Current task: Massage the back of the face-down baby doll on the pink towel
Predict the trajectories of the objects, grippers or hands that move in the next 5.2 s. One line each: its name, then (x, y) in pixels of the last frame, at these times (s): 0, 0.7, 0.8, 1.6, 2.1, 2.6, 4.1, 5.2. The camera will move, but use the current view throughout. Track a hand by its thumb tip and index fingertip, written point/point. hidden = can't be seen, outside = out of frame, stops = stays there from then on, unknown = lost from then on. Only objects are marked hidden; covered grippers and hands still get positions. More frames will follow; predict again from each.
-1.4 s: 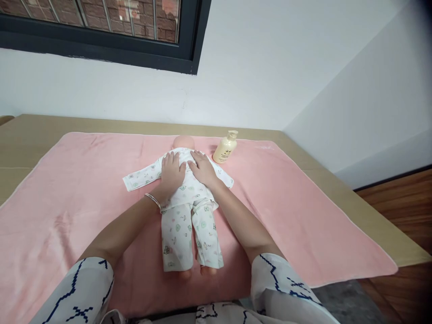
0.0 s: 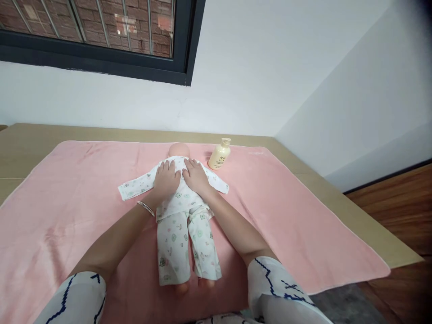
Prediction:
left hand: (177, 172)/(174, 162) (176, 170)/(175, 161) (177, 170)/(174, 161) (176, 170)/(175, 161) (179, 175)/(177, 168) (179, 173)/(175, 163) (169, 162)/(169, 153) (94, 213)/(110, 183)
right hand: (184, 169)/(184, 160) (182, 177)/(184, 165) (183, 174)/(184, 164) (185, 168)/(185, 159) (185, 169)/(186, 158) (184, 168)/(185, 159) (178, 173)/(178, 161) (194, 221)/(191, 194)

